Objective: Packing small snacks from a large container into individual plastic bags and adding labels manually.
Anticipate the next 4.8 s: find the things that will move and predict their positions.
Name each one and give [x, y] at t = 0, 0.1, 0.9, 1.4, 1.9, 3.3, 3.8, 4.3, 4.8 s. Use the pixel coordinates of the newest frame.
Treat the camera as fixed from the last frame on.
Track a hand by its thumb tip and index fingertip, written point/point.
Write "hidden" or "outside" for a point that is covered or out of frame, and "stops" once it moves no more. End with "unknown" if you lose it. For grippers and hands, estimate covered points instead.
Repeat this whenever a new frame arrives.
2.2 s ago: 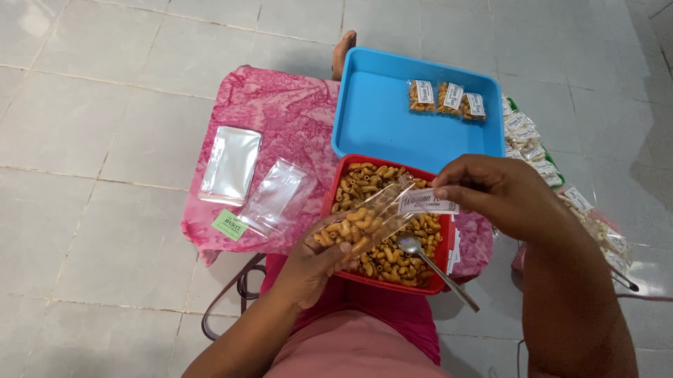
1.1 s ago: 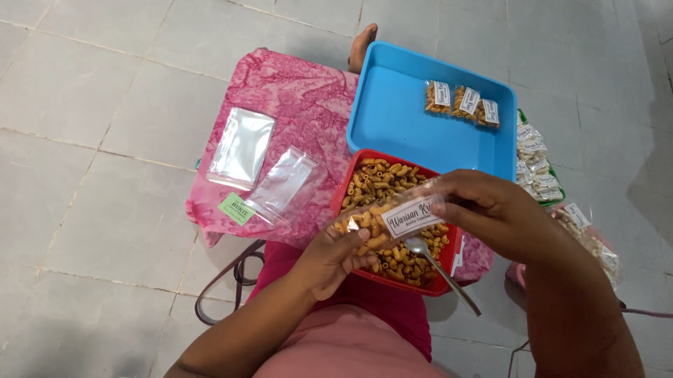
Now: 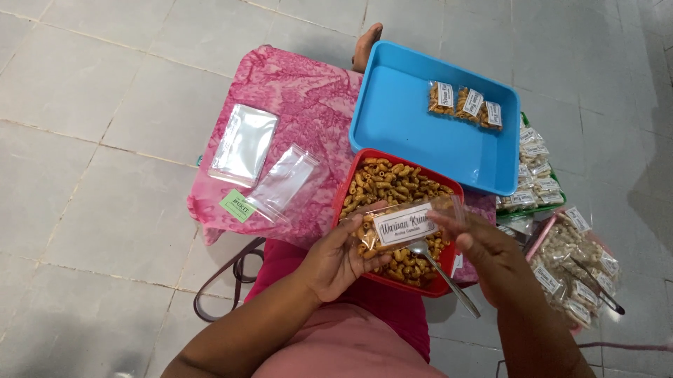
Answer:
clear bag of macaroni snacks: [405, 225] [405, 226] [411, 227] [426, 235] [422, 240] [410, 235] [406, 232] stops
left hand: [356, 217]/[384, 204] [357, 217]/[384, 204] [363, 223]/[388, 217] [369, 224]/[386, 208] [401, 260]/[414, 219] [410, 253]/[405, 215] [404, 249]/[402, 219] [399, 249]/[395, 220] [408, 245]/[401, 233]
right hand: [462, 238]/[432, 220] [462, 243]/[436, 226] [455, 253]/[464, 200] [452, 255]/[500, 196] [448, 250]/[506, 213] [429, 238]/[424, 226] [410, 250]/[414, 226] [401, 254]/[408, 220] [398, 253]/[404, 223]

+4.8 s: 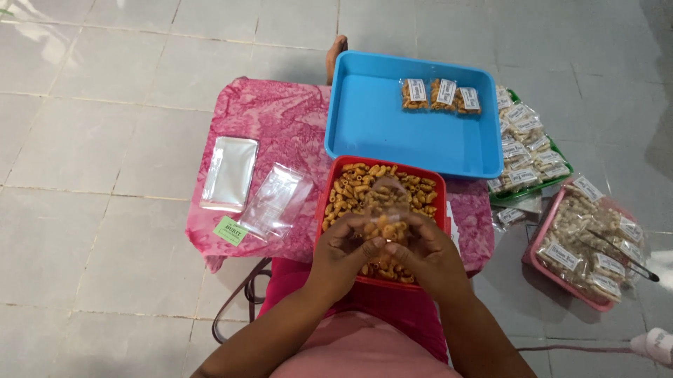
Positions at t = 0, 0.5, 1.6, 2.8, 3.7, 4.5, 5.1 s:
left hand: [388, 238]/[382, 228] [378, 230]/[377, 219] [376, 228]/[375, 207] [386, 244]/[385, 215] [393, 245]/[391, 208] [382, 220]/[384, 212] [384, 215]/[392, 210]
right hand: [385, 247]/[387, 217] [387, 245]/[390, 213] [394, 253]/[391, 228] [405, 239]/[408, 220] [390, 244]/[394, 223] [404, 235]/[397, 214] [406, 226]/[397, 216]

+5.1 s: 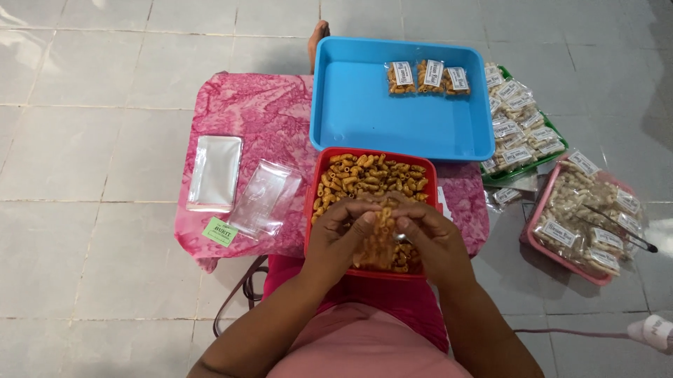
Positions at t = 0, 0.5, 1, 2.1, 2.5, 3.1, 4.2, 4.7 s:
clear bag of macaroni snacks: [380, 231] [381, 228] [385, 227] [385, 211] [388, 215] [390, 222] stops
white printed paper label: hidden hidden hidden [384, 220] [381, 225] [382, 231] [382, 229] [385, 235]
left hand: [372, 211]/[381, 206] [373, 207]/[382, 207] [373, 211]/[377, 209] [371, 231]/[355, 189] [362, 232]/[359, 217] [376, 237]/[368, 202] [374, 238]/[364, 214] [376, 250]/[370, 217]
right hand: [396, 221]/[388, 211] [401, 222]/[398, 198] [404, 214]/[404, 185] [485, 206]/[462, 184] [430, 225]/[423, 214] [408, 239]/[411, 220] [409, 226]/[410, 217] [427, 224]/[439, 193]

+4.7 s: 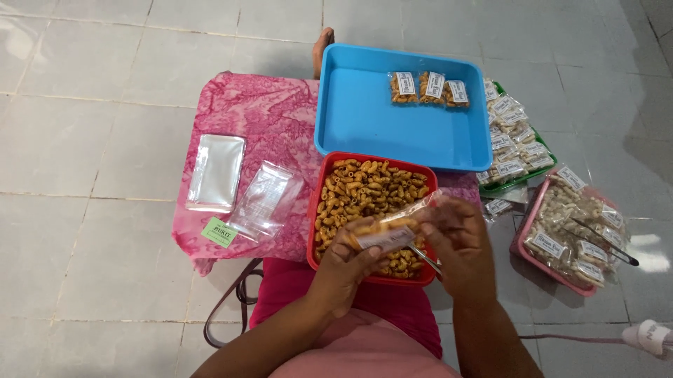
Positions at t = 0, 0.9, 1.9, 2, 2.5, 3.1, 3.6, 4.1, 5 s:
clear bag of macaroni snacks: [391, 227] [391, 245] [393, 236] [393, 237] [385, 229] [386, 231] [382, 230] [384, 232] [383, 236]
white printed paper label: [386, 239] [390, 256] [392, 250] [393, 249] [382, 244] [382, 248] [378, 243] [381, 246] [383, 247]
left hand: [376, 254]/[370, 221] [390, 233]/[388, 219] [367, 227]/[358, 194] [378, 235]/[373, 205] [366, 236]/[375, 225] [362, 233]/[372, 223] [359, 244]/[362, 231] [357, 244]/[362, 237] [363, 241]/[364, 234]
right hand: [427, 229]/[441, 199] [411, 236]/[425, 193] [415, 237]/[408, 228] [415, 236]/[410, 226] [406, 239]/[402, 227] [406, 249]/[405, 235] [399, 247]/[402, 234] [401, 248]/[406, 233] [400, 240]/[404, 236]

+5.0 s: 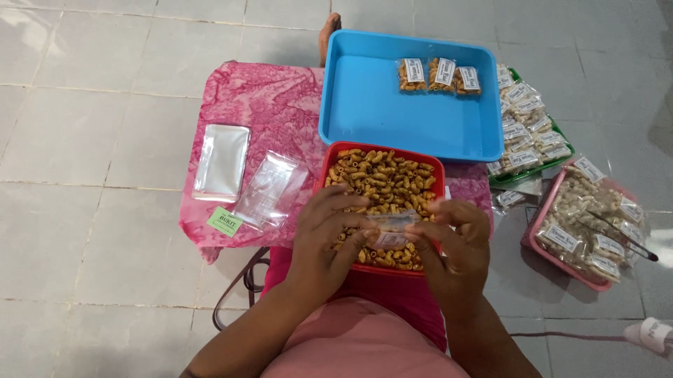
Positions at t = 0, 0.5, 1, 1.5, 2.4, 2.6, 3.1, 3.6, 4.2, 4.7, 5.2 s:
clear bag of macaroni snacks: [391, 229] [398, 235] [384, 218] [449, 80] [393, 77] [388, 76] [401, 69] stops
white printed paper label: [391, 239] [398, 238] [385, 222] [451, 77] [394, 72] [391, 68] [402, 63] stops
empty clear plastic bag: [273, 191] [273, 191] [273, 191] [273, 191] [273, 191] [273, 191] [273, 191] [289, 186] [321, 197] [426, 182] [370, 222]
left hand: [371, 234]/[371, 227] [399, 245]/[384, 206] [380, 228]/[364, 188] [306, 226]/[285, 187] [298, 228]/[284, 198] [297, 224]/[284, 199] [291, 222]/[276, 195] [290, 205]/[283, 198] [298, 221]/[307, 203] [336, 242]/[347, 217] [365, 248]/[371, 245]
right hand: [408, 233]/[413, 228] [417, 221]/[417, 211] [394, 240]/[400, 214] [459, 86]/[462, 80] [396, 82]/[396, 66] [377, 100]/[375, 90] [374, 93]/[376, 78] [351, 161]/[338, 133] [380, 213]/[370, 163] [451, 226]/[458, 237] [391, 268]/[388, 261]

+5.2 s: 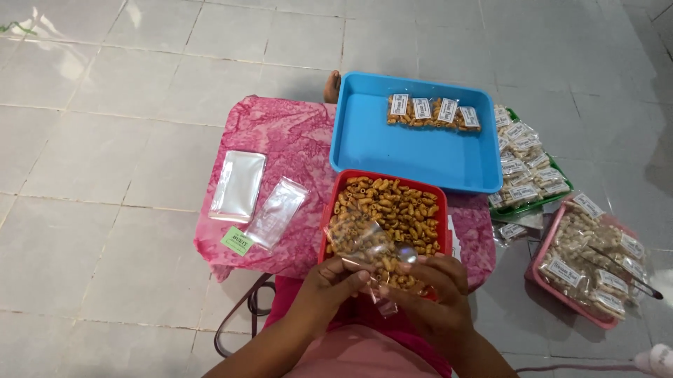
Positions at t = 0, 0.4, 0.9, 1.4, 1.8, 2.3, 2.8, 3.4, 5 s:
empty clear plastic bag: [368, 252] [348, 259] [372, 275] [395, 283] [378, 277] [389, 266] [386, 272] [377, 239] [555, 253]
left hand: [364, 277]/[369, 274] [357, 267]/[358, 270] [382, 286]/[377, 253] [372, 275]/[381, 261] [366, 272]/[368, 265] [369, 285]/[356, 233] [374, 278]/[371, 275] [351, 234]/[352, 246] [551, 274]/[543, 276]
right hand: [388, 297]/[385, 290] [411, 295]/[415, 283] [406, 290]/[391, 276] [396, 302]/[398, 279] [396, 305]/[392, 275] [420, 294]/[401, 263] [405, 296]/[389, 282] [417, 291]/[408, 271] unknown

